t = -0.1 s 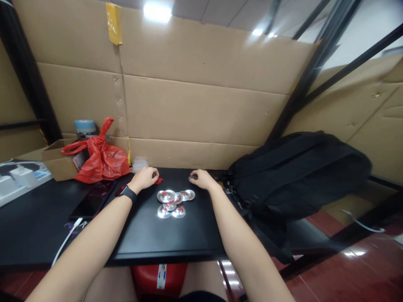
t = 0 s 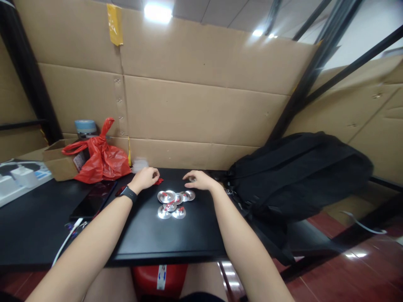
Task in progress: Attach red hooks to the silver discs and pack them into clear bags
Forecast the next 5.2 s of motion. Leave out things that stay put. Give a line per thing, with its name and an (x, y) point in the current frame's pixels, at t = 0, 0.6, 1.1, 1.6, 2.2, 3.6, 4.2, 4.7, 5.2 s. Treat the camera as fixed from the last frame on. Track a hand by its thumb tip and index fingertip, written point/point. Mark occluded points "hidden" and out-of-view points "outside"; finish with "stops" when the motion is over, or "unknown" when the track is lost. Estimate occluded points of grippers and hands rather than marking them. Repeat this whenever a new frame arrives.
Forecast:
silver disc: (168, 196) (167, 196) (172, 172) (178, 169) (193, 178) (191, 175) hidden hidden hidden
silver disc: hidden hidden (170, 196) (170, 196) (170, 196) (170, 196) (173, 195) (174, 170) (175, 170)
left hand: (157, 177)/(159, 179) (158, 177)/(159, 179) (171, 176)/(172, 176) (167, 170)/(167, 173) (163, 185)/(164, 184) (160, 180)/(159, 181) (170, 198)/(172, 199) (174, 171)/(175, 172) (172, 169)/(173, 170)
right hand: (185, 186)/(182, 181) (167, 198)/(164, 193) (171, 172)/(174, 173) (174, 171)/(178, 168) (191, 181)/(193, 179) (189, 178)/(190, 172) (189, 177)/(191, 175) (177, 172)/(174, 166) (177, 172)/(176, 167)

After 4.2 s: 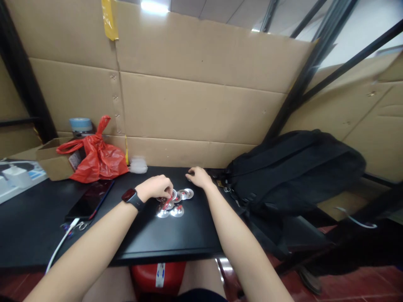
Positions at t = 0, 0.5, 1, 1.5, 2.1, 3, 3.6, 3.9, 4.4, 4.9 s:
silver disc: (171, 194) (172, 168) (173, 168) (192, 173) (191, 178) hidden hidden hidden hidden hidden
silver disc: (159, 195) (159, 195) (159, 195) (159, 195) (159, 195) (168, 178) (171, 172) (182, 169) (191, 177) hidden
silver disc: (167, 205) (167, 205) (167, 205) (167, 205) (167, 205) (167, 205) (167, 205) (167, 205) (167, 205) (169, 193)
left hand: (168, 197)/(170, 197) (171, 170)/(173, 171) (170, 167)/(171, 168) (156, 175)/(157, 176) (159, 182)/(159, 181) (165, 177)/(166, 179) (168, 173)/(167, 166) (158, 171)/(157, 167) (155, 176)/(159, 175) (170, 190)/(171, 191)
right hand: (187, 175)/(189, 174) (175, 171)/(172, 164) (174, 170)/(174, 165) (195, 172)/(193, 171) (191, 181)/(192, 181) (170, 183)/(169, 174) (164, 181)/(166, 170) (177, 175)/(179, 168) (189, 181)/(191, 178) (181, 180)/(181, 173)

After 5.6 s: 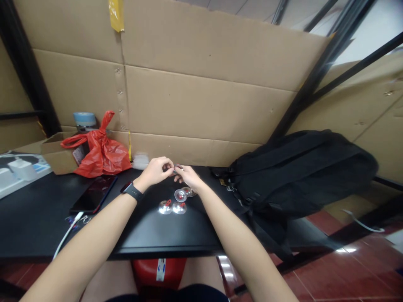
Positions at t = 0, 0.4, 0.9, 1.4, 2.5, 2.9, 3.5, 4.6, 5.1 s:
silver disc: (174, 169) (173, 170) (172, 167) (192, 172) hidden hidden hidden hidden hidden
silver disc: (180, 195) (180, 195) (180, 195) (180, 195) (177, 186) (177, 174) (185, 166) (193, 174) hidden
left hand: (172, 169)/(174, 169) (173, 172)/(173, 171) (170, 164)/(170, 165) (160, 174)/(158, 175) (166, 170)/(167, 170) (176, 175)/(175, 176) (167, 171)/(166, 172) (175, 185)/(182, 180) (184, 194)/(186, 193)
right hand: (173, 168)/(170, 171) (174, 164)/(170, 169) (175, 165)/(172, 160) (189, 176)/(189, 170) (178, 184)/(181, 186) (175, 167)/(177, 174) (178, 168)/(182, 166) (191, 177)/(191, 173) (193, 176)/(194, 174)

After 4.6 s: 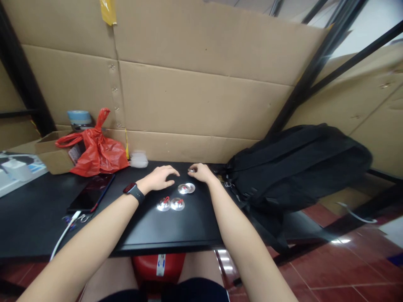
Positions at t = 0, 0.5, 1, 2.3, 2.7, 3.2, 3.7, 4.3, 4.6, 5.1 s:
silver disc: (184, 189) (184, 188) (175, 187) (175, 163) (176, 163) (185, 164) (191, 173) hidden hidden hidden
silver disc: (163, 205) (163, 205) (163, 205) (163, 205) (163, 205) (163, 205) (163, 205) (169, 183) (168, 172) (172, 163)
left hand: (173, 182)/(180, 177) (182, 190)/(184, 190) (175, 184)/(177, 186) (171, 167)/(171, 156) (171, 165)/(170, 156) (159, 173)/(164, 171) (167, 182)/(168, 183) (170, 181)/(169, 181) (171, 169)/(170, 169) (168, 163)/(166, 161)
right hand: (190, 174)/(189, 170) (192, 173)/(192, 171) (191, 179)/(189, 171) (171, 169)/(175, 158) (171, 169)/(175, 159) (179, 169)/(181, 163) (189, 175)/(190, 172) (181, 188)/(177, 178) (167, 181)/(166, 170) (171, 166)/(172, 159)

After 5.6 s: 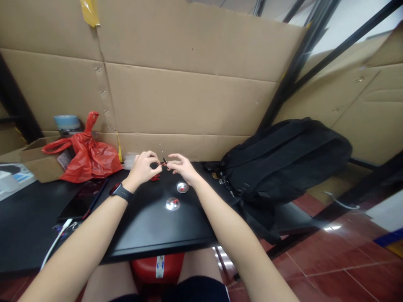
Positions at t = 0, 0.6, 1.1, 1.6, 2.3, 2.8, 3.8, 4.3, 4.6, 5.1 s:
silver disc: (167, 164) (184, 171) (185, 172) hidden hidden hidden hidden hidden hidden hidden
silver disc: (173, 204) (173, 204) (174, 205) (167, 174) (166, 175) (164, 167) (167, 165) (184, 166) (185, 171) (186, 171)
left hand: (160, 167)/(159, 168) (152, 176)/(151, 177) (178, 205)/(178, 207) (165, 171)/(165, 172) (162, 170)/(164, 169) (161, 169)/(162, 168) (163, 168)/(163, 168) (152, 173)/(151, 173) (154, 173)/(154, 170) (182, 189)/(181, 191)
right hand: (167, 165)/(168, 158) (182, 175)/(183, 172) (189, 174)/(190, 173) (168, 182)/(165, 173) (162, 182)/(162, 176) (159, 172)/(161, 166) (164, 171)/(164, 162) (184, 171)/(185, 165) (186, 174)/(185, 172) (184, 174)/(184, 169)

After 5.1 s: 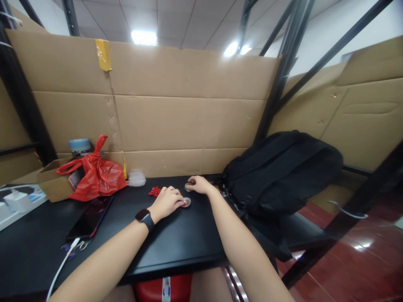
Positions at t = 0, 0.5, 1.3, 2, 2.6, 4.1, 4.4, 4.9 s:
silver disc: (186, 202) (185, 204) (182, 177) (189, 185) (187, 188) (196, 181) (189, 184) (188, 187)
left hand: (186, 204)/(185, 205) (185, 203)/(184, 205) (162, 180)/(163, 181) (156, 184)/(156, 186) (161, 185)/(162, 189) (159, 185)/(161, 185) stops
right hand: (187, 188)/(187, 183) (185, 184)/(184, 180) (176, 186)/(176, 177) (186, 192)/(186, 185) (187, 195)/(185, 187) (192, 174)/(197, 177) (188, 188)/(187, 187) (189, 195)/(186, 192)

